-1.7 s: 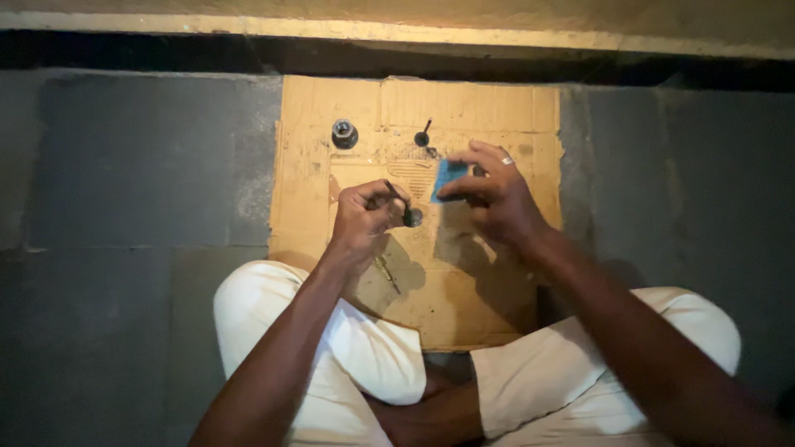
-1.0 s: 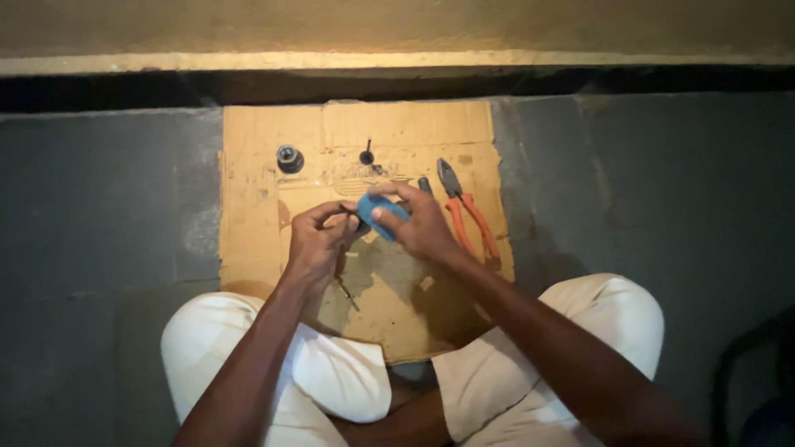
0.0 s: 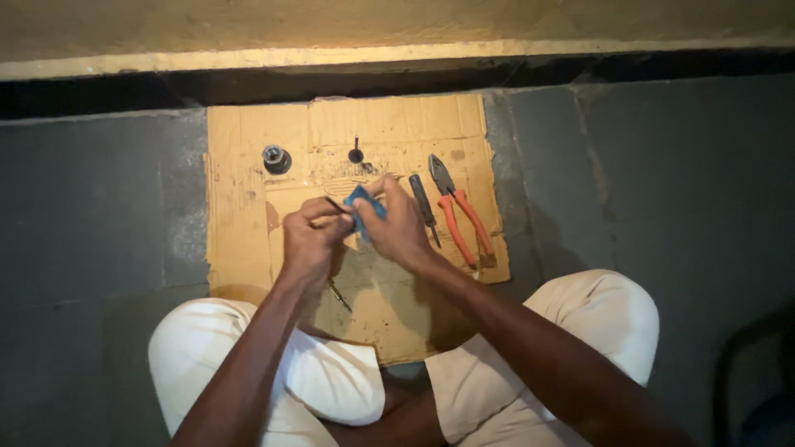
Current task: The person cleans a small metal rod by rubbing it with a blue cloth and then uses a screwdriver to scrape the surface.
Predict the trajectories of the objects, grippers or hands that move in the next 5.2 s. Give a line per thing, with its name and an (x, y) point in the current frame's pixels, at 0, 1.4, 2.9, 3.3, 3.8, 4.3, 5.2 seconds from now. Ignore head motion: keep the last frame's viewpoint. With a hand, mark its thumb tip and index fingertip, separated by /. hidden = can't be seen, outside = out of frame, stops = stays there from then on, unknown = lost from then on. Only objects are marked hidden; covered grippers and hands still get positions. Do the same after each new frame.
metal engine valve rod: (343, 209) (309, 204) (342, 213) (346, 221) (347, 224) (357, 237) (353, 234)
blue abrasive cloth: (364, 209) (401, 175) (367, 221) (365, 232) (361, 229) stops
left hand: (351, 215)/(349, 210) (313, 210)/(319, 204) (345, 223)/(344, 215) (347, 230)/(344, 223) (344, 227)/(340, 222) (356, 245)/(353, 238) (353, 244)/(346, 237)
right hand: (357, 200)/(368, 194) (395, 167)/(407, 163) (358, 211)/(373, 202) (359, 223)/(369, 211) (356, 218)/(363, 207) (356, 214)/(360, 206) (353, 211)/(359, 203)

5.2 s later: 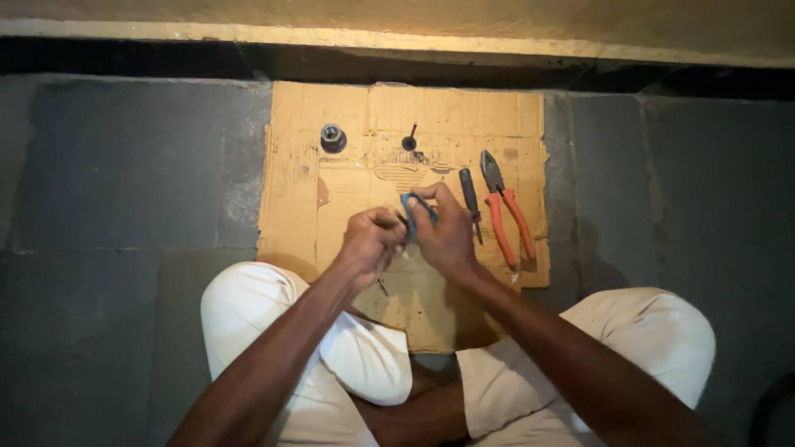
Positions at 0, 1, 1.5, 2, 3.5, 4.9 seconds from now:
metal engine valve rod: (404, 222) (407, 225) (410, 230) (420, 225) (417, 233) (422, 235)
blue abrasive cloth: (416, 212) (445, 188) (437, 194) (424, 207) (412, 230) (459, 195)
left hand: (402, 232)/(397, 224) (404, 222)/(393, 217) (400, 213)/(390, 212) (417, 226)/(415, 210) (417, 232)/(409, 199) (411, 229)/(390, 218)
right hand: (411, 199)/(417, 192) (440, 175)/(442, 166) (431, 184)/(431, 184) (421, 208)/(418, 198) (415, 217)/(408, 219) (461, 194)/(448, 186)

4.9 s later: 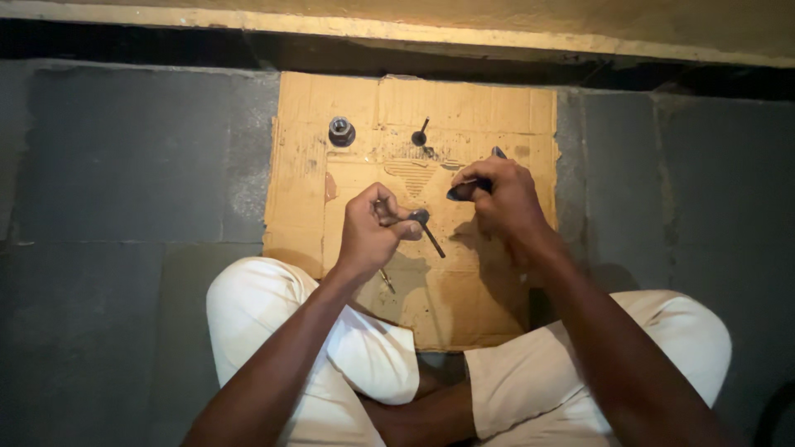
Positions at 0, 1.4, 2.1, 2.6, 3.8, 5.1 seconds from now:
metal engine valve rod: (427, 230) (411, 221) stops
blue abrasive cloth: (466, 190) (433, 222) (410, 206) (422, 220) (427, 229) (423, 228)
left hand: (416, 224)/(396, 212) (411, 222)/(406, 227) (409, 242)/(404, 240) (407, 243)/(401, 238) (407, 238)/(406, 230) (410, 239)/(409, 236)
right hand: (468, 189)/(456, 181) (434, 204)/(448, 202) (409, 203)/(420, 198) (418, 219)/(424, 215) (426, 225)/(432, 229) (418, 226)/(423, 219)

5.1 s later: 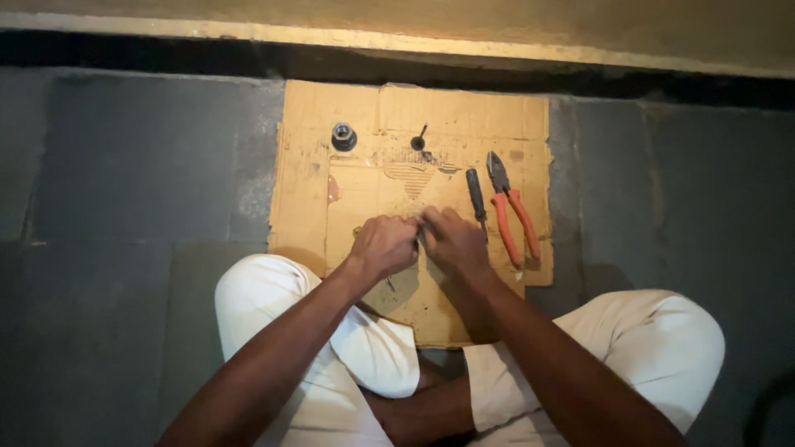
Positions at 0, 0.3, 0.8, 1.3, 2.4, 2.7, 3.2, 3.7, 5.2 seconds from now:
blue abrasive cloth: (424, 227) (426, 229) (462, 222) (443, 229) (422, 232) (413, 215) (434, 226) (421, 228) (414, 204)
left hand: (411, 238)/(410, 235) (417, 234)/(408, 236) (411, 226)/(403, 223) (406, 228)/(409, 233) (410, 234)/(411, 231) (412, 231)/(408, 234) (412, 234)/(407, 235) (408, 235)/(419, 235) (412, 218)/(405, 232)
right hand: (419, 226)/(423, 219) (422, 229)/(434, 226) (457, 215)/(469, 222) (444, 215)/(449, 222) (420, 221)/(432, 233) (410, 211)/(430, 223) (432, 217)/(446, 234) (416, 218)/(429, 229) (413, 200)/(431, 215)

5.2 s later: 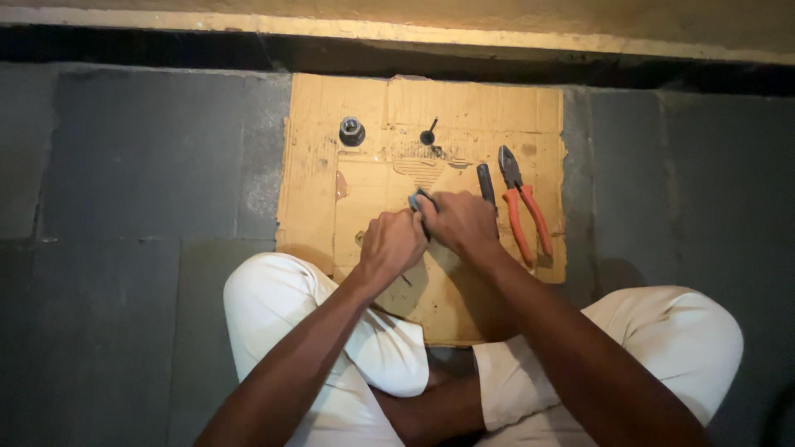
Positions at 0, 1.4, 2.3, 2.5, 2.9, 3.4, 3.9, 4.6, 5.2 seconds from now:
metal engine valve rod: hidden hidden hidden hidden hidden (421, 212) (424, 215) (428, 226) (430, 245)
blue abrasive cloth: (420, 202) (432, 222) (427, 223) (423, 213) (422, 212) (480, 207) (460, 190) (459, 202) (447, 215)
left hand: (418, 217)/(411, 231) (414, 216)/(412, 238) (428, 231)/(417, 243) (424, 225)/(418, 236) (424, 227)/(418, 240) (409, 211)/(410, 236) (431, 228)/(433, 226) (438, 243)/(429, 200) (423, 219)/(435, 213)
right hand: (419, 199)/(437, 213) (431, 214)/(445, 226) (427, 220)/(441, 233) (425, 216)/(436, 226) (424, 212)/(437, 221) (480, 203)/(487, 213) (454, 200)/(464, 209) (470, 203)/(467, 195) (451, 211)/(451, 195)

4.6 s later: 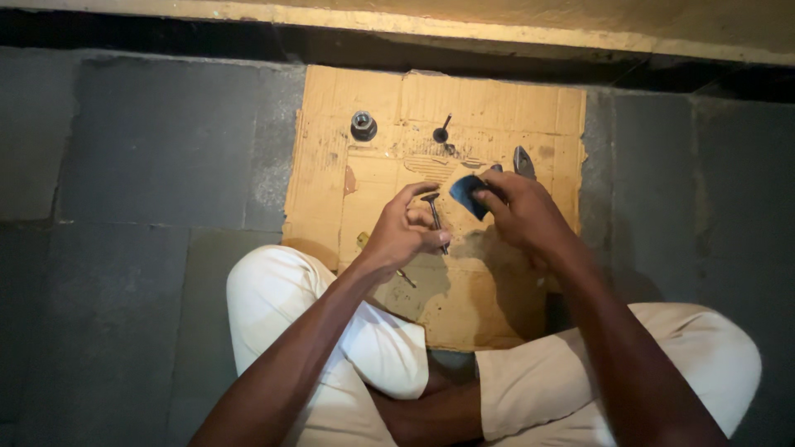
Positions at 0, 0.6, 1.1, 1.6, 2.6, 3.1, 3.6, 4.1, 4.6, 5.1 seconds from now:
metal engine valve rod: (436, 219) (438, 237) (417, 214) (418, 215) (429, 223) (433, 232) (432, 240) (431, 236) (426, 240) (435, 233)
blue abrasive cloth: (470, 195) (455, 208) (426, 238) (416, 254) (458, 203) (439, 211) (435, 221) (435, 219) (426, 231) (466, 210)
left hand: (445, 236)/(439, 191) (432, 211)/(445, 205) (418, 194)/(429, 187) (411, 190)/(418, 182) (418, 195)/(430, 193) (427, 211)/(432, 195) (424, 211)/(428, 201) (428, 215)/(430, 202) (428, 217)/(431, 203) (431, 204)/(439, 199)
right hand: (480, 196)/(479, 188) (460, 204)/(461, 187) (424, 239)/(420, 228) (431, 247)/(416, 241) (455, 201)/(459, 193) (443, 210)/(439, 199) (454, 219)/(438, 209) (451, 215)/(438, 203) (444, 228)/(429, 220) (460, 213)/(458, 201)

